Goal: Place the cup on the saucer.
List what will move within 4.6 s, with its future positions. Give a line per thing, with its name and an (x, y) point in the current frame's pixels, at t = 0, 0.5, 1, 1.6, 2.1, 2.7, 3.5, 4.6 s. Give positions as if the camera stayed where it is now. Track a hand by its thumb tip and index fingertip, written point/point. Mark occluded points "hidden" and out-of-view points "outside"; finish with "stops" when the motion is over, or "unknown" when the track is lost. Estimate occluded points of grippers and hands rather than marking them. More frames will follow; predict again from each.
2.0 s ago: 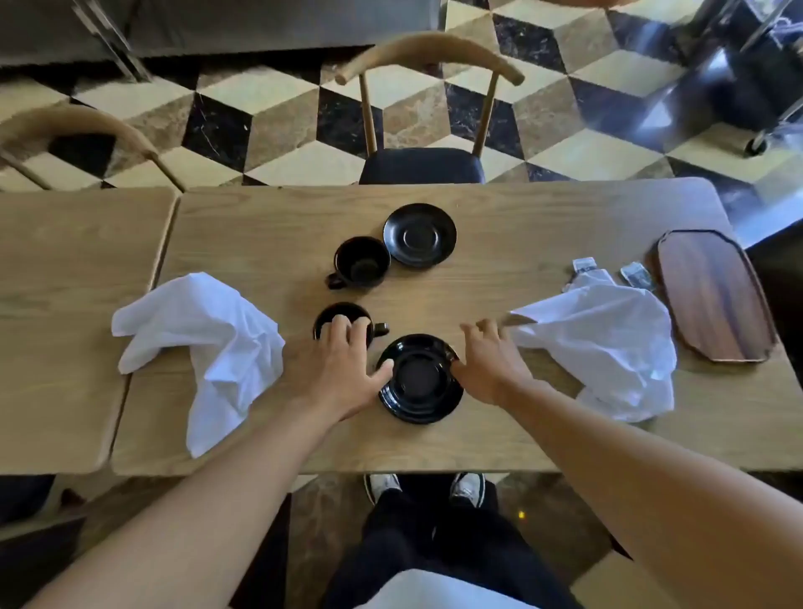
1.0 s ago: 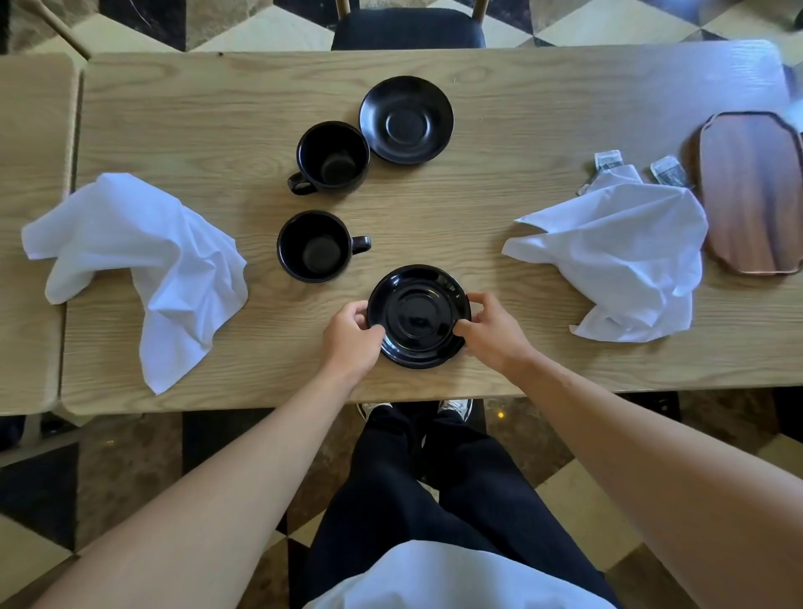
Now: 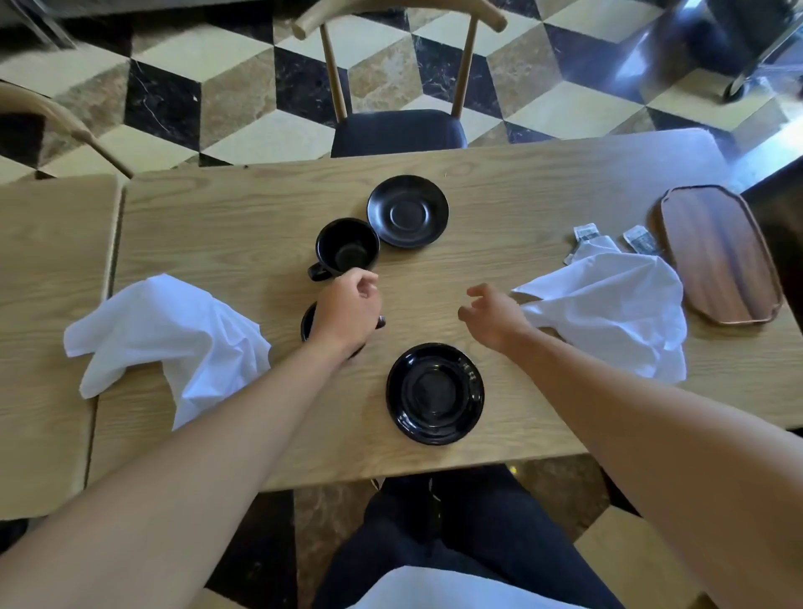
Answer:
matte black saucer: (408, 211) (410, 205) (410, 204) (410, 194) stops
black cup: (346, 246) (346, 246) (346, 246) (346, 246) (346, 246) (349, 239) (413, 177) (413, 178)
left hand: (373, 289)/(380, 280) (366, 202)/(366, 203) (362, 201)/(366, 196) (360, 175)/(362, 192) (302, 251)/(312, 254) (319, 248)/(324, 252) (375, 176)/(382, 172) (374, 178)/(383, 177)
right hand: (462, 308)/(471, 292) (450, 218)/(457, 207) (450, 198)/(445, 198) (454, 175)/(459, 178) (391, 225)/(380, 228) (382, 224)/(363, 231) (447, 179)/(430, 192) (445, 177)/(428, 186)

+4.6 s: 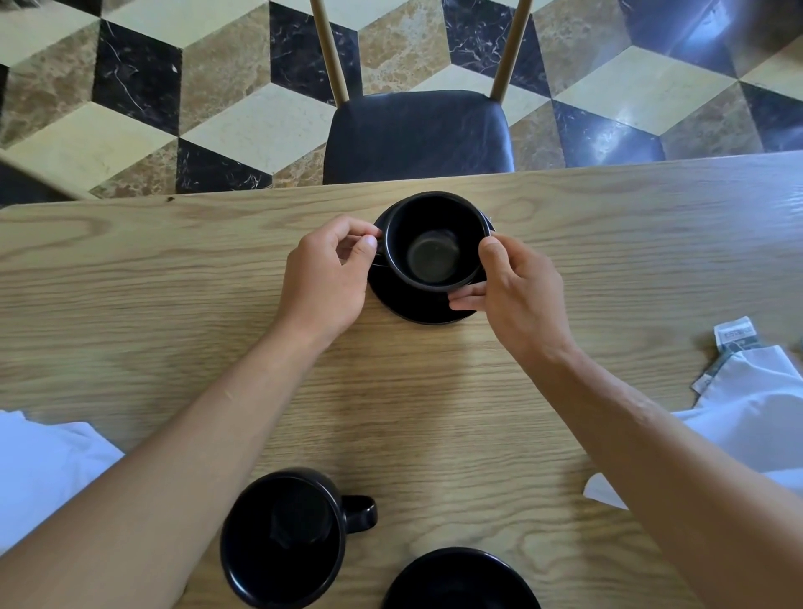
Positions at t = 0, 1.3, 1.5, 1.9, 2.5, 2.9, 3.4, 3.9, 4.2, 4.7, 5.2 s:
black cup: (284, 539) (284, 539) (284, 539) (284, 539) (284, 539) (284, 539) (284, 539) (284, 539) (284, 539) (283, 538) (335, 593)
left hand: (366, 237)/(382, 235) (352, 233)/(363, 222) (337, 244)/(347, 240) (323, 294)/(330, 290) (352, 291)/(362, 226) (372, 297)/(373, 229) (372, 297)/(372, 224) (317, 321)/(314, 268) (246, 461)/(255, 443) (228, 535)/(250, 494) (267, 582)/(300, 554)
right hand: (493, 242)/(462, 254) (490, 236)/(476, 275) (510, 248)/(480, 276) (497, 308)/(484, 309) (507, 261)/(488, 225) (497, 274)/(462, 239) (490, 272)/(455, 252) (499, 334)/(490, 336) (397, 467)/(397, 471) (345, 531)/(341, 532) (417, 599)/(407, 598)

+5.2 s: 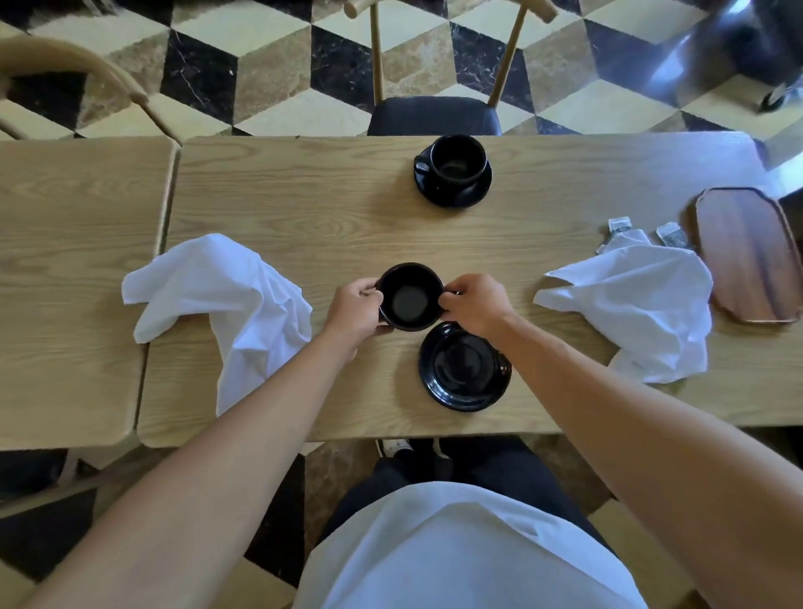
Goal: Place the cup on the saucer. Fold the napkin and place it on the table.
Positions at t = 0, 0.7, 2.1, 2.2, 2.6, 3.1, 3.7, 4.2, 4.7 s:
black cup: (410, 296) (465, 354) stops
left hand: (375, 299)/(391, 286) (430, 351)/(439, 335) (434, 357)/(444, 342) (433, 357)/(445, 342) (434, 358)/(445, 343) (434, 361)/(443, 343) (432, 356)/(434, 343) (394, 361)/(404, 353) (339, 357)/(347, 349)
right hand: (448, 300)/(442, 305) (503, 364)/(495, 370) (501, 365)/(494, 357) (500, 365)/(495, 357) (499, 364)/(496, 350) (501, 365)/(493, 353) (503, 365)/(495, 355) (538, 352)/(524, 338) (459, 312)/(454, 296)

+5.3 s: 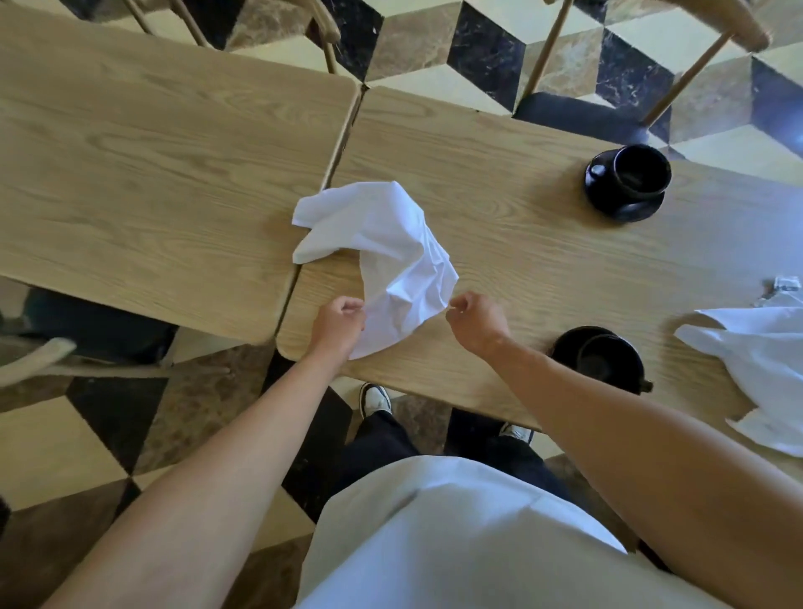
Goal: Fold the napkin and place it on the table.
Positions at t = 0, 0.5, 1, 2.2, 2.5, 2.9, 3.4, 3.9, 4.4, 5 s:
white cloth napkin: (389, 255) (388, 254) (383, 254) (361, 205) (394, 190) (460, 186) (461, 170) outside (421, 201) (409, 241)
left hand: (359, 312)/(363, 303) (364, 321)/(362, 304) (368, 342)/(371, 327) (375, 238)/(374, 227) (360, 206)/(356, 201) (331, 226)/(330, 221) (302, 74)/(308, 75) outside (260, 248)/(271, 245) (278, 268)/(278, 272)
right hand: (452, 313)/(449, 312) (433, 310)/(437, 300) (407, 315)/(414, 310) (393, 223)/(384, 223) (464, 179)/(449, 179) (574, 147)/(577, 134) (608, 89)/(614, 83) outside (544, 293)/(543, 296) (519, 333)/(516, 319)

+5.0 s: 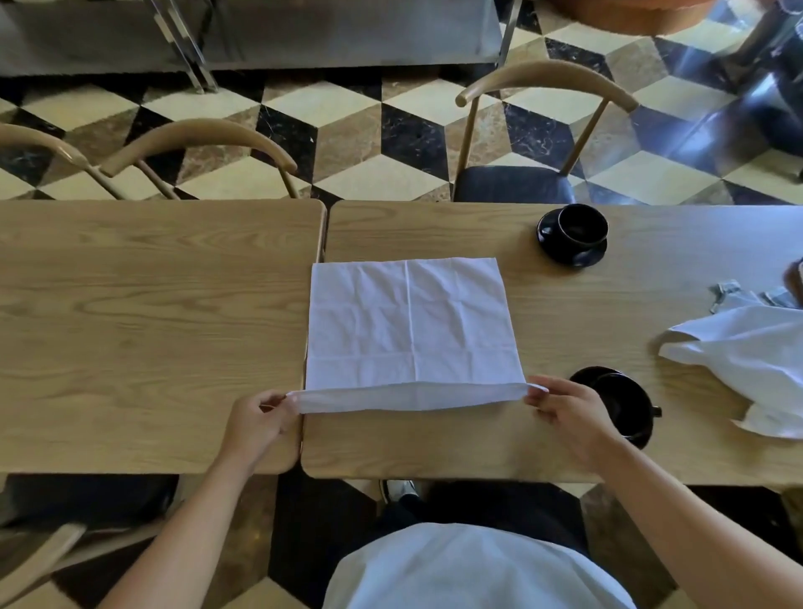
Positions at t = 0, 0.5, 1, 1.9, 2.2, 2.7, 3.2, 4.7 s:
white cloth napkin: (412, 337) (415, 316) (411, 305) stops
left hand: (295, 393)/(296, 397) (307, 300)/(309, 302) (311, 268)/(311, 266) (320, 265)/(319, 262) (318, 264)/(317, 263) (313, 266)/(314, 263) (315, 265)/(307, 254) (354, 292)/(333, 273)
right hand: (534, 396)/(527, 383) (521, 302)/(520, 317) (502, 261)/(501, 260) (499, 257)/(497, 260) (499, 257)/(498, 260) (497, 260)/(497, 258) (495, 264)/(495, 250) (460, 290)/(482, 267)

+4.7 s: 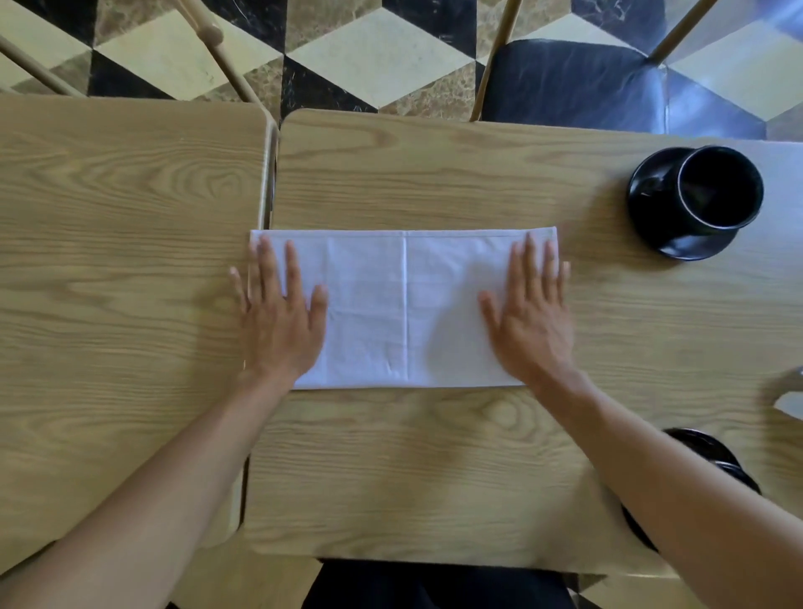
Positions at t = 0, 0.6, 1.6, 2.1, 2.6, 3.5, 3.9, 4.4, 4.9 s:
white cloth napkin: (406, 309) (405, 309) (404, 318) (386, 387) (357, 436) (362, 464) (335, 407) (331, 355) (333, 349)
left hand: (317, 285)/(284, 248) (316, 357)/(279, 312) (407, 420)/(409, 439) (449, 529)/(451, 517) (342, 585)/(336, 565) outside/(322, 591) (242, 445)/(254, 451) (233, 332)/(240, 335) (234, 317)/(238, 321)
right hand: (487, 291)/(526, 250) (500, 356)/(543, 311) (546, 407)/(541, 401) (466, 522)/(467, 516) (474, 507)/(479, 489) (481, 536)/(474, 538) (434, 387)/(436, 393) (388, 285)/(390, 287) (386, 272)/(388, 276)

